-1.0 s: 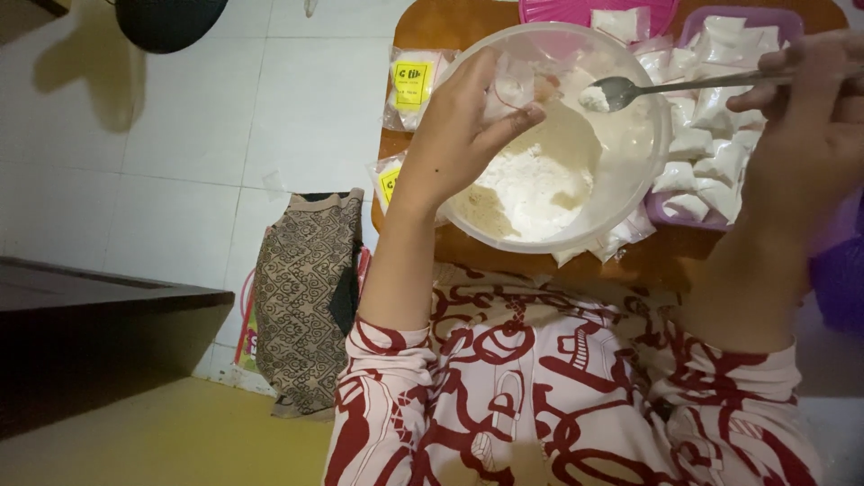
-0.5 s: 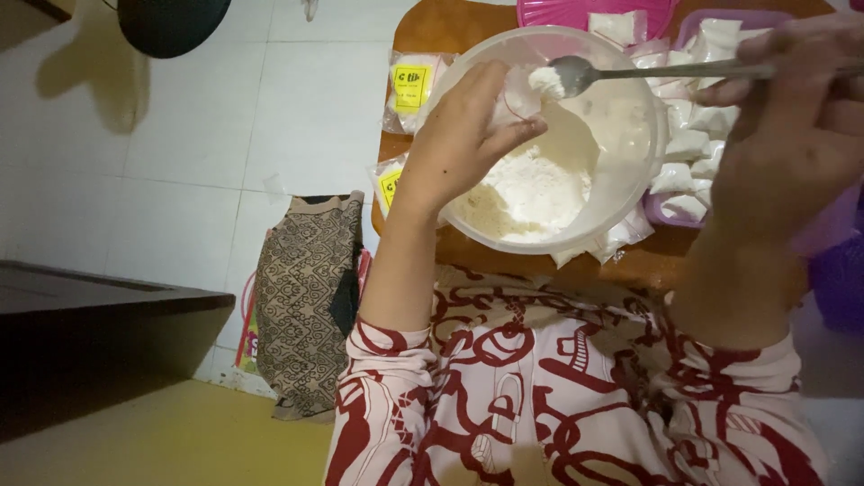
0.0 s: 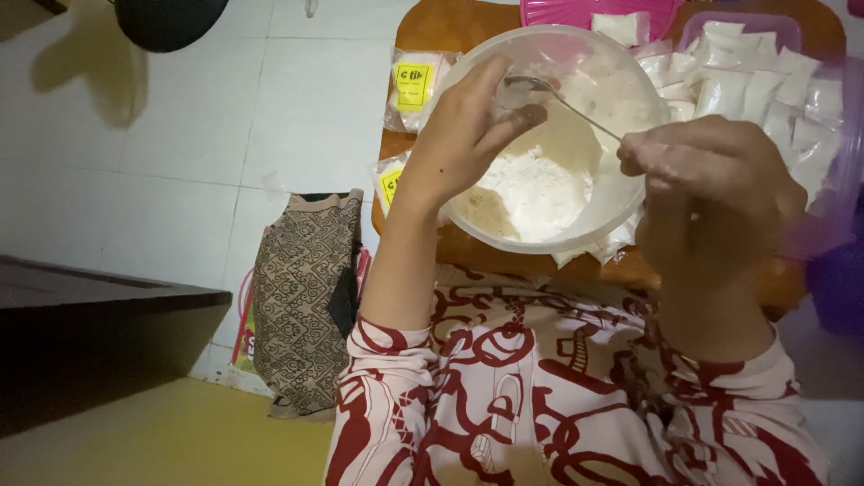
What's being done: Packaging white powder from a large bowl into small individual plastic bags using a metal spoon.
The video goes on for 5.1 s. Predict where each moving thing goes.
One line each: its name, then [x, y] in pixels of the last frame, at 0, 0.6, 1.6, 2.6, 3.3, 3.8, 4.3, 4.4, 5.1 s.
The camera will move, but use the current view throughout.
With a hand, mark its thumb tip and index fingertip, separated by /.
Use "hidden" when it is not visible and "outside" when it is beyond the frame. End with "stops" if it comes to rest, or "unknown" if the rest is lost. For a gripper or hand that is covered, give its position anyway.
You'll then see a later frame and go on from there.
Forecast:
long metal spoon: [594, 124] [576, 123] [583, 102] [698, 66] [694, 61] [693, 59] [689, 58] [687, 57] [581, 134]
small clear plastic bag: [514, 97] [497, 75] [502, 80] [517, 102] stops
left hand: [540, 118]/[521, 72] [504, 76]/[517, 95] [536, 99]/[510, 75] [539, 133]/[518, 90] [541, 137]/[516, 97] [543, 139]/[520, 91] [543, 140]/[522, 90] [543, 140]/[519, 87] [548, 128]/[515, 88]
right hand: [648, 153]/[656, 159] [588, 94]/[582, 93] [625, 43]/[612, 52] [843, 36]/[830, 25] [828, 19]/[805, 17] [831, 17]/[801, 15] [844, 8]/[814, 7] [853, 10]/[814, 7] [628, 134]/[616, 144]

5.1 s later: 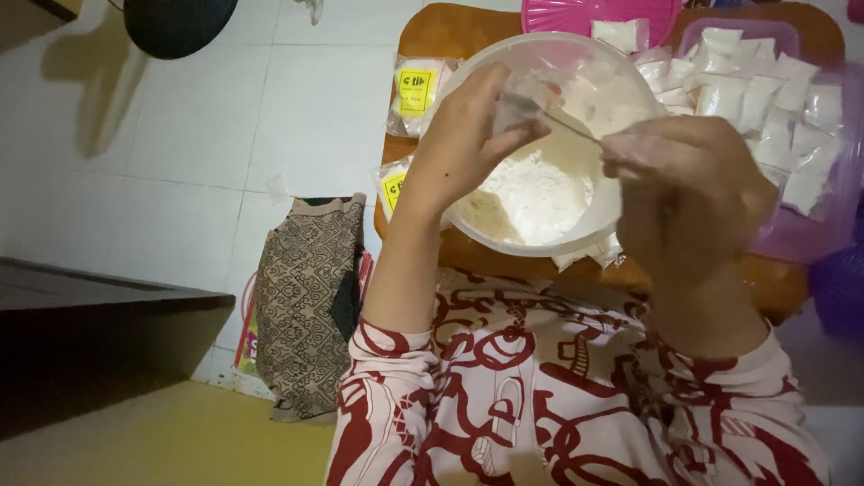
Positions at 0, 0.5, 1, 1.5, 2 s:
long metal spoon: [583, 135] [668, 83] [570, 197] [568, 140] [690, 94]
small clear plastic bag: [518, 105] [499, 80] [505, 87] [506, 92] [511, 96]
left hand: [550, 130]/[518, 91] [508, 85]/[517, 82] [541, 110]/[511, 72] [547, 119]/[515, 71] [549, 121]/[522, 69]
right hand: [629, 136]/[618, 145] [719, 65]/[717, 66] [560, 158]/[553, 171] [586, 100]/[577, 97] [783, 49]/[778, 47]

